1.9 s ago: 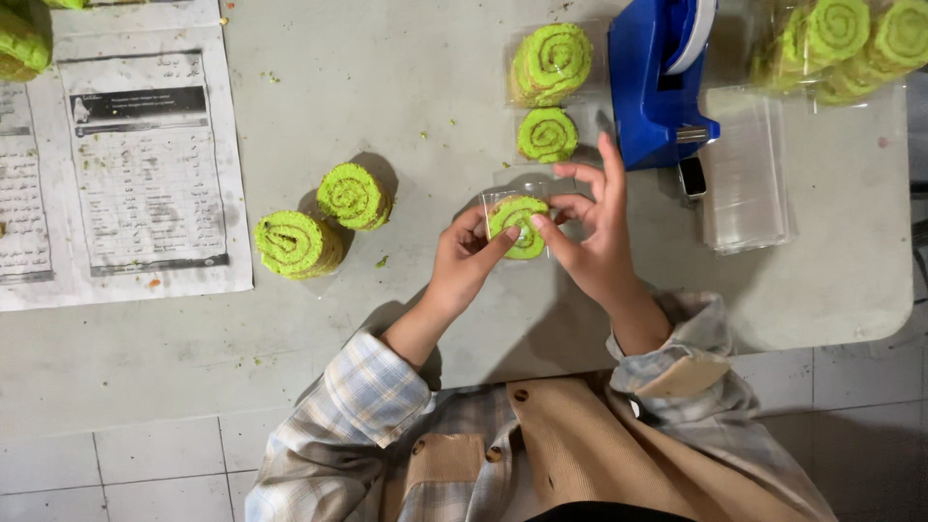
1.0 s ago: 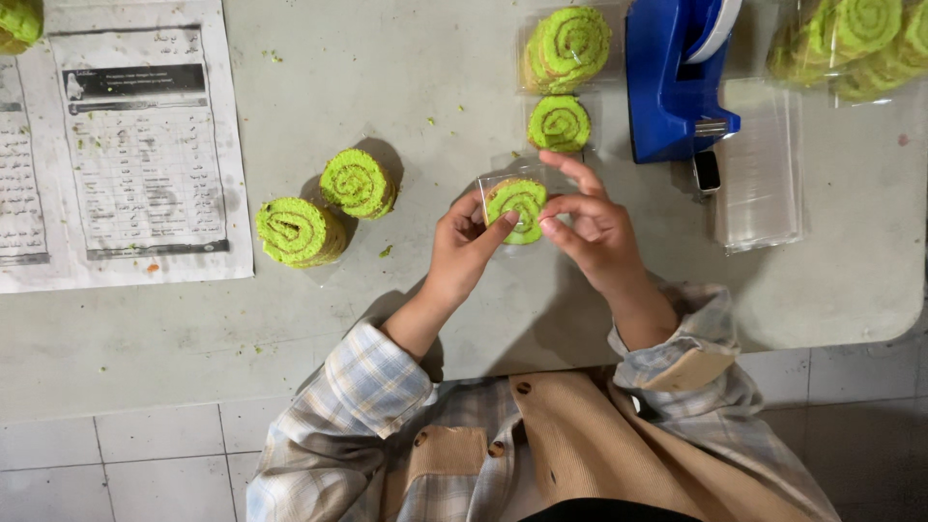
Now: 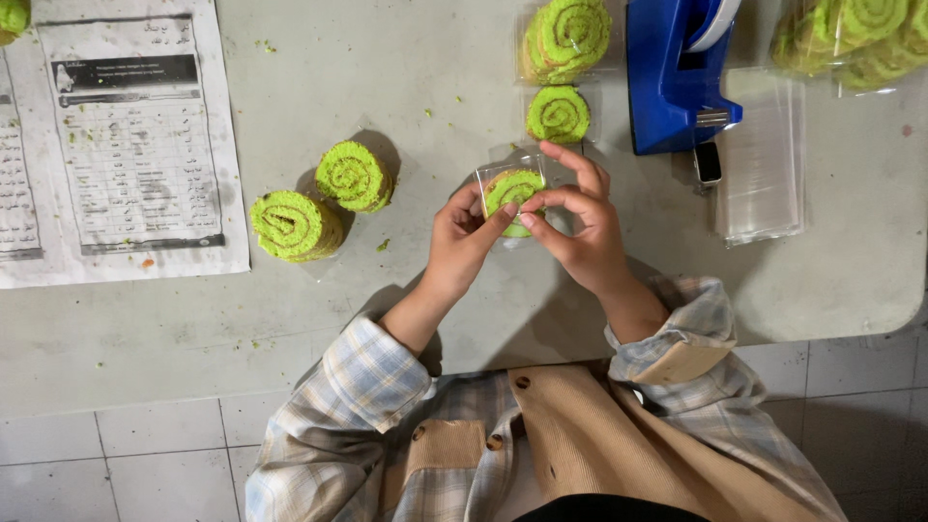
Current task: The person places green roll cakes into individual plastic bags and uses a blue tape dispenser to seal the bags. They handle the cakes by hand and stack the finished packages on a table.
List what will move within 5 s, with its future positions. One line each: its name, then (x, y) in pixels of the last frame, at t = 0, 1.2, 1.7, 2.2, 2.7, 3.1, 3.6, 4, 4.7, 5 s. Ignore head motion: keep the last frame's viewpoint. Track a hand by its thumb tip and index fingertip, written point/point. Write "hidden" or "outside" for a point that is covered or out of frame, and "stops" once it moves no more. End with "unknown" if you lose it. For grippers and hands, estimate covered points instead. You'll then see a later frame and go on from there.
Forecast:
green roll cake in clear bag: (513, 202) (517, 197) (517, 196) (516, 195) (527, 202) (528, 216) (573, 120) stops
left hand: (521, 204)/(512, 180) (520, 207)/(512, 179) (514, 202)/(510, 176) (511, 200)/(508, 174) (520, 207)/(516, 181) (526, 217)/(524, 190) (510, 202)/(499, 157) (507, 206)/(502, 160) (504, 206)/(508, 174) (503, 206)/(510, 177)
right hand: (522, 218)/(523, 209) (519, 210)/(529, 200) (521, 210)/(531, 202) (518, 207)/(532, 199) (523, 212)/(585, 152) (535, 209)/(547, 168) (591, 145)/(625, 121) (578, 176)/(619, 131) (540, 186)/(542, 163) (541, 179)/(543, 160)

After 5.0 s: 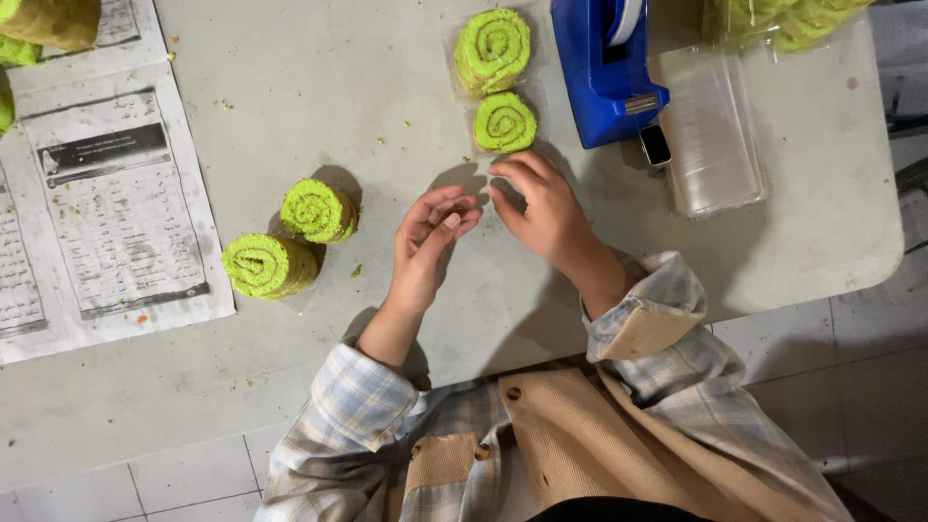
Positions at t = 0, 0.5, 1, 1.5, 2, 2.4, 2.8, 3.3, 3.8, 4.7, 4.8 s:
green roll cake slice: (313, 210) (313, 210) (313, 210) (313, 210) (313, 210) (313, 210) (313, 210) (313, 210) (310, 205) (387, 188) (417, 208)
clear plastic bag: hidden hidden hidden hidden (717, 123) (569, 159) (428, 172) (419, 172) (426, 163) (417, 236) (425, 241)
left hand: (455, 218)/(460, 191) (456, 218)/(460, 191) (457, 217)/(465, 195) (471, 221)/(477, 205) (467, 220)/(474, 206) (470, 235)/(478, 196) (419, 210)/(428, 182) (380, 204)/(392, 178) (355, 243)/(370, 220) (395, 210)/(420, 186) (385, 202)/(425, 182)
right hand: (491, 187)/(490, 169) (488, 180)/(484, 155) (628, 157)/(625, 146) (687, 147)/(721, 116) (714, 148)/(728, 124) (598, 210)/(607, 163) (433, 264)/(444, 202) (324, 258)/(280, 161) (328, 237)/(269, 158) (390, 219)/(368, 117) (422, 235)/(403, 127)

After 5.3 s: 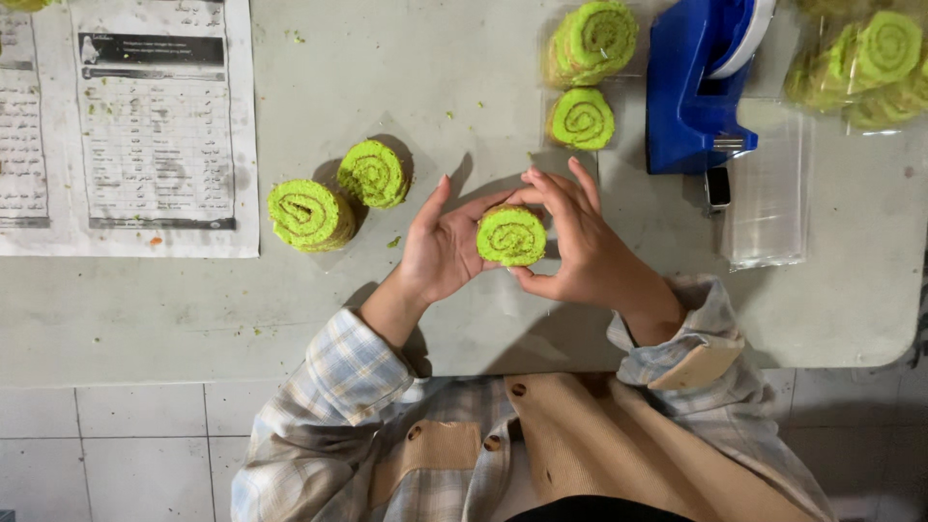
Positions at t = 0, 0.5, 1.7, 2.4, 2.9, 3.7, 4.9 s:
green roll cake slice: (510, 236) (509, 227) (501, 214) (509, 220) (509, 209) (520, 209) (515, 219)
clear plastic bag: (508, 232) (506, 227) (496, 213) (500, 201) (509, 206) (521, 205) (517, 214)
left hand: (442, 179)/(520, 192) (439, 179)/(519, 188) (429, 173)/(503, 170) (507, 236)/(512, 178) (505, 223)/(504, 165) (419, 213)/(502, 170) (510, 223)/(507, 194)
right hand: (515, 268)/(528, 170) (510, 262)/(540, 160) (531, 256)/(535, 249) (526, 233)/(547, 189) (522, 225)/(527, 199) (532, 208)/(527, 196) (545, 208)/(540, 199)

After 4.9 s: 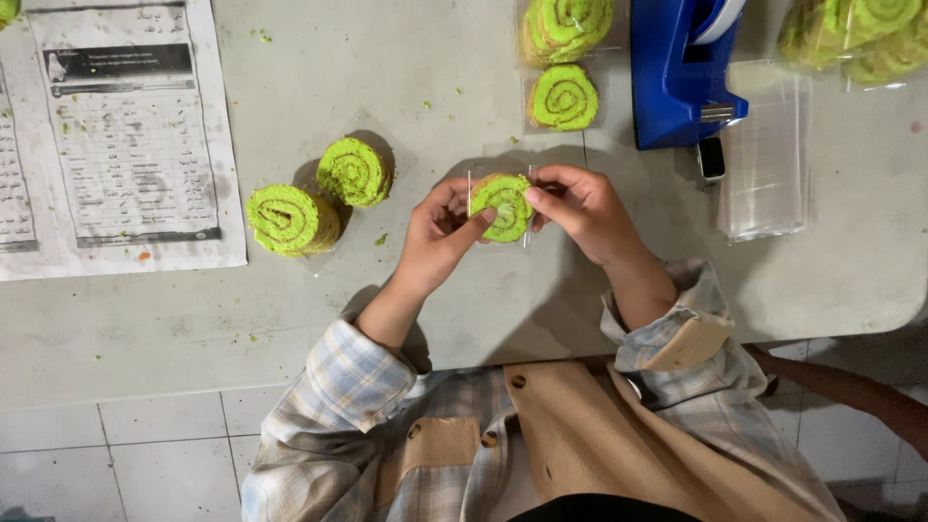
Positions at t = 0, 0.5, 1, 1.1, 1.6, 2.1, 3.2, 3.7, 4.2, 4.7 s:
left hand: (493, 213)/(489, 183) (493, 217)/(487, 188) (497, 218)/(488, 190) (497, 218)/(488, 190) (501, 211)/(495, 184) (499, 212)/(492, 186) (496, 208)/(498, 195) (496, 208)/(497, 195) (495, 206)/(493, 202) (496, 206)/(495, 191)
right hand: (529, 195)/(524, 185) (527, 196)/(522, 182) (508, 221)/(513, 177) (507, 219)/(513, 172) (509, 219)/(512, 171) (519, 200)/(515, 175) (739, 76)/(730, 82) (743, 108)/(738, 114) (713, 131)/(705, 138) (717, 136)/(719, 136)

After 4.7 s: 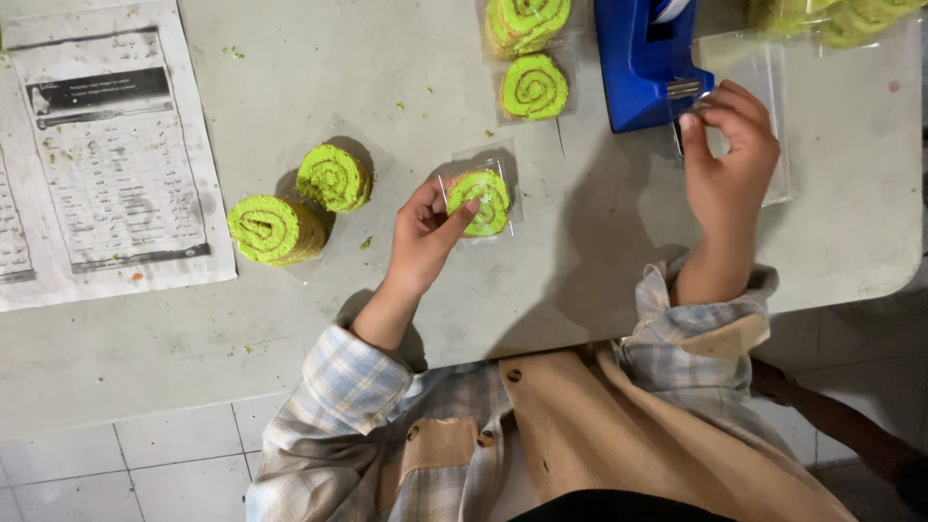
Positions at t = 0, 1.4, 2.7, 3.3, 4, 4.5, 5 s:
green roll cake slice: (477, 202) (475, 202) (472, 198) (473, 196) (485, 206) (533, 152) (540, 98)
clear plastic bag: (478, 196) (474, 197) (471, 192) (471, 191) (485, 202) (533, 152) (540, 98)
left hand: (473, 201)/(471, 186) (476, 202)/(466, 178) (476, 200)/(463, 176) (476, 199)/(462, 173) (486, 211)/(474, 185) (490, 211)/(463, 167) (484, 209)/(463, 165)
right hand: (686, 112)/(690, 113) (516, 195)/(518, 189) (485, 206)/(488, 198) (483, 201)/(494, 190) (493, 201)/(528, 139) (543, 153)/(573, 121) (560, 136)/(600, 109)

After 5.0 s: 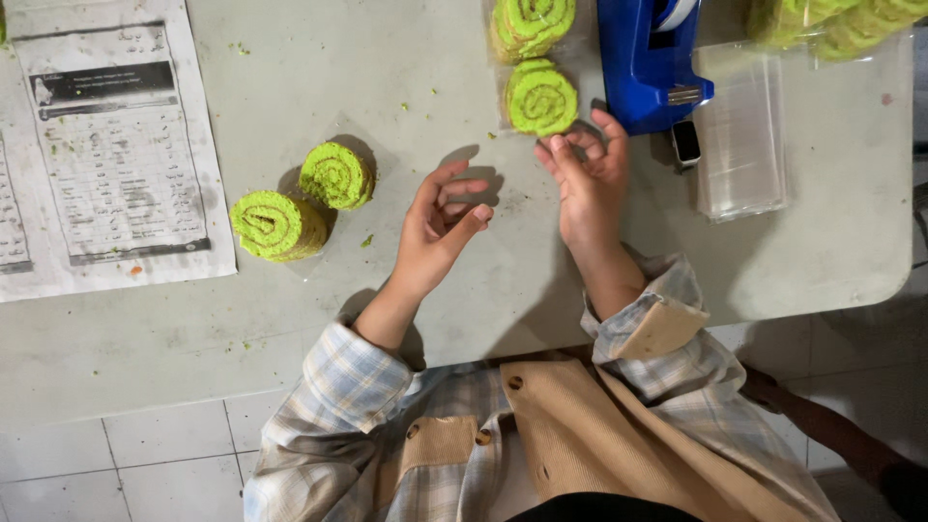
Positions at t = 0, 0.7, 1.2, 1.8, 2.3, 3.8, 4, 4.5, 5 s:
left hand: (486, 209)/(465, 165) (541, 162)/(544, 127) (518, 147)/(518, 128) (528, 150)/(536, 103) (545, 174)/(551, 142) (537, 178)/(548, 158) (537, 179)/(549, 159) stops
right hand: (562, 138)/(601, 113) (559, 145)/(561, 138) (556, 143)/(557, 118) (555, 154)/(557, 113) (716, 150)/(770, 120) (759, 153)/(759, 141) (738, 162)/(756, 145) (706, 188)/(743, 158) (728, 188)/(735, 184)

